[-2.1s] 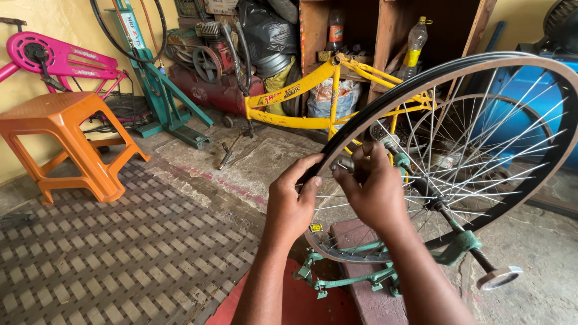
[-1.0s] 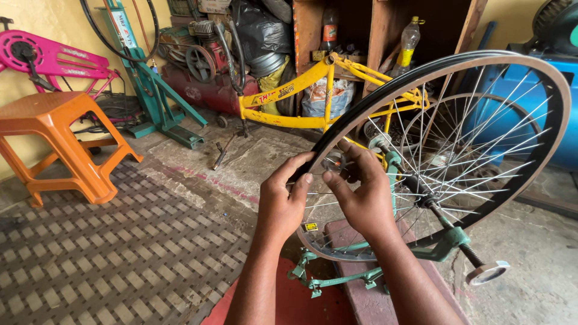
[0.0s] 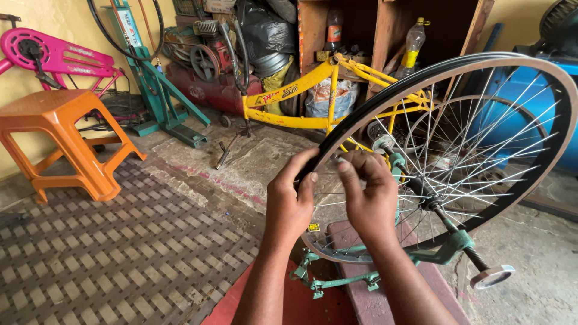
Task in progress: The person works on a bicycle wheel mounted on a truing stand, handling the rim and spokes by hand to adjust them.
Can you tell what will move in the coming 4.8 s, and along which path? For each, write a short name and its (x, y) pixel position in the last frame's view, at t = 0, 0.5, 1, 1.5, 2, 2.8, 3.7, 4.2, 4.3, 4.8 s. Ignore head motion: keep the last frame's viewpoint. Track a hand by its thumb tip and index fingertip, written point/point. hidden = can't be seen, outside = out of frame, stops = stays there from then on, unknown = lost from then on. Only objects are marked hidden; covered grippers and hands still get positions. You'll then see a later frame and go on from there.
right hand: (341, 165)/(341, 161) (339, 168)/(354, 152) (333, 169)/(339, 165) (327, 176)/(344, 149) (359, 162)/(360, 165) (339, 167)/(348, 157) (337, 167)/(339, 158) (328, 172)/(343, 140) (332, 166)/(344, 141) (342, 167)/(342, 160)

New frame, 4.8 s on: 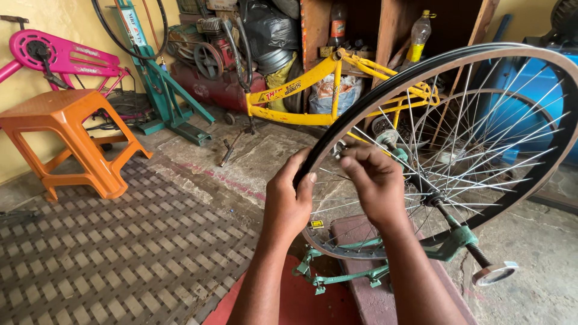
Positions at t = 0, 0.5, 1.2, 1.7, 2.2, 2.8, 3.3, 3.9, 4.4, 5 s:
small round metal spoke wrench: (339, 150) (340, 155) (341, 158) (344, 161) (338, 157) (338, 158) (336, 166) (335, 162) (335, 158) (331, 163)
right hand: (344, 163)/(344, 155) (328, 167)/(343, 140) (329, 168)/(345, 140) (337, 165)/(348, 157) (328, 171)/(342, 141) (332, 171)/(344, 142) (325, 171)/(324, 151) (322, 173)/(337, 153) (331, 170)/(341, 138) (333, 168)/(326, 156)

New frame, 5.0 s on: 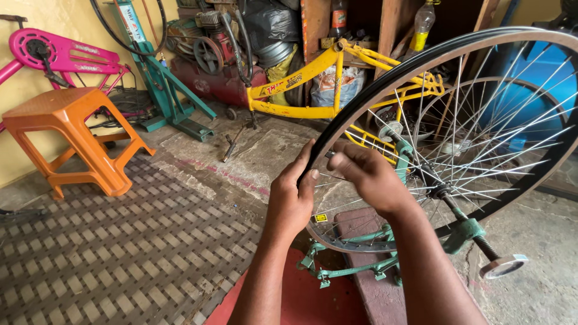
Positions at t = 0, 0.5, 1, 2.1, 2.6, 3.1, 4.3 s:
black-rimmed spoked bicycle wheel: (446, 150) (451, 152) (443, 154) (441, 151) (442, 152) (441, 154) (431, 155)
small round metal spoke wrench: (331, 155) (339, 155) (346, 159) (335, 151) (334, 152) (345, 142) (515, 191)
left hand: (316, 172)/(311, 139) (317, 173)/(312, 140) (309, 189)/(304, 172) (313, 172)/(315, 145) (308, 173)/(315, 144) (319, 174)/(319, 139) (329, 203)/(311, 158)
right hand: (333, 160)/(326, 149) (327, 159)/(336, 154) (348, 162)/(350, 156) (337, 158)/(340, 151) (332, 161)/(339, 157) (340, 157)/(346, 151) (511, 202)/(513, 201)

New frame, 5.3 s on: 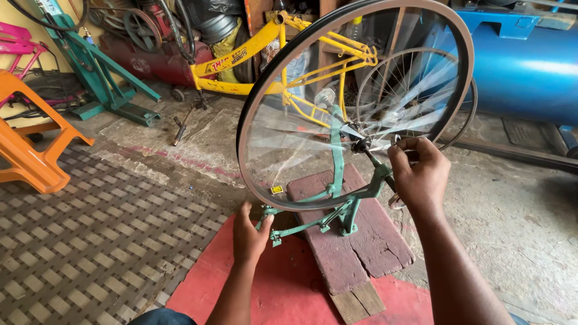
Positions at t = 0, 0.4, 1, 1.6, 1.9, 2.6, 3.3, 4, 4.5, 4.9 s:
black-rimmed spoked bicycle wheel: (356, 113) (356, 113) (356, 113) (355, 115) (357, 112) (359, 122) (339, 113) (345, 130) (342, 129) (370, 127)
small round metal spoke wrench: (396, 140) (397, 141) (396, 141) (397, 142) (413, 150) (433, 154) (451, 158) (417, 124) (375, 83) hidden
green truing stand with maroon base: (345, 213) (345, 213) (345, 213) (345, 213) (345, 213) (333, 207) (339, 211) (336, 219) (330, 211) (342, 205)
left hand: (269, 217)/(246, 201) (273, 204)/(250, 182) (270, 203)/(254, 182) (271, 201)/(254, 182) (269, 179)/(250, 164) (363, 238)/(339, 237) (336, 220)/(327, 210) (339, 267)/(316, 224) (318, 274)/(313, 274) (332, 290)/(328, 268)
right hand: (396, 149)/(398, 148) (397, 149)/(399, 148) (396, 149)/(398, 149) (396, 150)/(399, 150) (407, 156)/(413, 162) (427, 116)/(430, 119) (453, 159)/(447, 163) (412, 106)/(387, 120) (338, 86)/(338, 90) (380, 55)/(375, 57)

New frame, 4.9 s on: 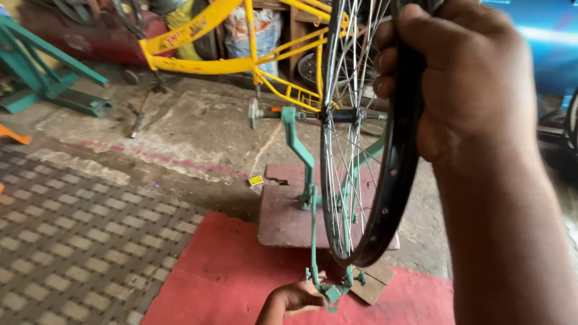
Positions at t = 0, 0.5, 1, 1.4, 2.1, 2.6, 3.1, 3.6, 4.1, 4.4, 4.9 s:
black-rimmed spoked bicycle wheel: (366, 117) (357, 127) (375, 110) (319, 106) (321, 104) (319, 109) (314, 102) (314, 101) (308, 95) stops
small round metal spoke wrench: hidden hidden hidden hidden hidden hidden hidden (391, 35) (422, 100) (413, 135) (405, 134)
green truing stand with maroon base: (325, 199) (331, 205) (327, 190) (312, 194) (320, 197) (311, 190) (309, 192) (313, 192) (315, 198) (309, 192) (317, 189)
left hand: (328, 298)/(318, 271) (332, 263)/(319, 250) (326, 232)/(312, 227) (281, 222)/(264, 220) (295, 227)/(290, 228) (295, 225)/(293, 225) (295, 226)/(301, 231) (284, 227)/(283, 232) (305, 230)/(306, 234) (296, 220)/(297, 223) (299, 231)/(296, 233)
right hand: (412, 15)/(403, 19) (421, 1)/(402, 20) outside/(417, 1) (333, 17)/(322, 18) (345, 20)/(334, 14) (359, 1)/(339, 24) (326, 30)/(318, 28) (343, 45)/(342, 43) (386, 103)/(383, 101) (382, 144)/(388, 139) (387, 138)/(385, 149)

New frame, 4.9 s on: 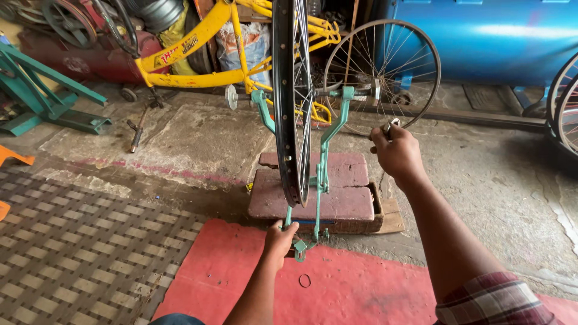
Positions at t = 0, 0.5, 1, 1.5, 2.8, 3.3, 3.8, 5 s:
black-rimmed spoked bicycle wheel: (293, 95) (291, 83) (300, 85) (284, 73) (286, 73) (285, 78) stops
small round metal spoke wrench: (392, 126) (366, 119) (354, 119) (362, 127) (358, 123) stops
green truing stand with maroon base: (309, 182) (299, 170) stops
left hand: (297, 224)/(295, 225) (286, 185)/(289, 176) (311, 179)/(309, 177) (294, 123)/(277, 97) (304, 146)/(300, 141) (294, 146)/(292, 144) (304, 147)/(296, 135) (306, 182)/(300, 177)
right hand: (374, 131)/(374, 142) (349, 127)/(344, 126) (337, 125)/(331, 123) (344, 132)/(339, 132) (341, 128)/(337, 129) stops

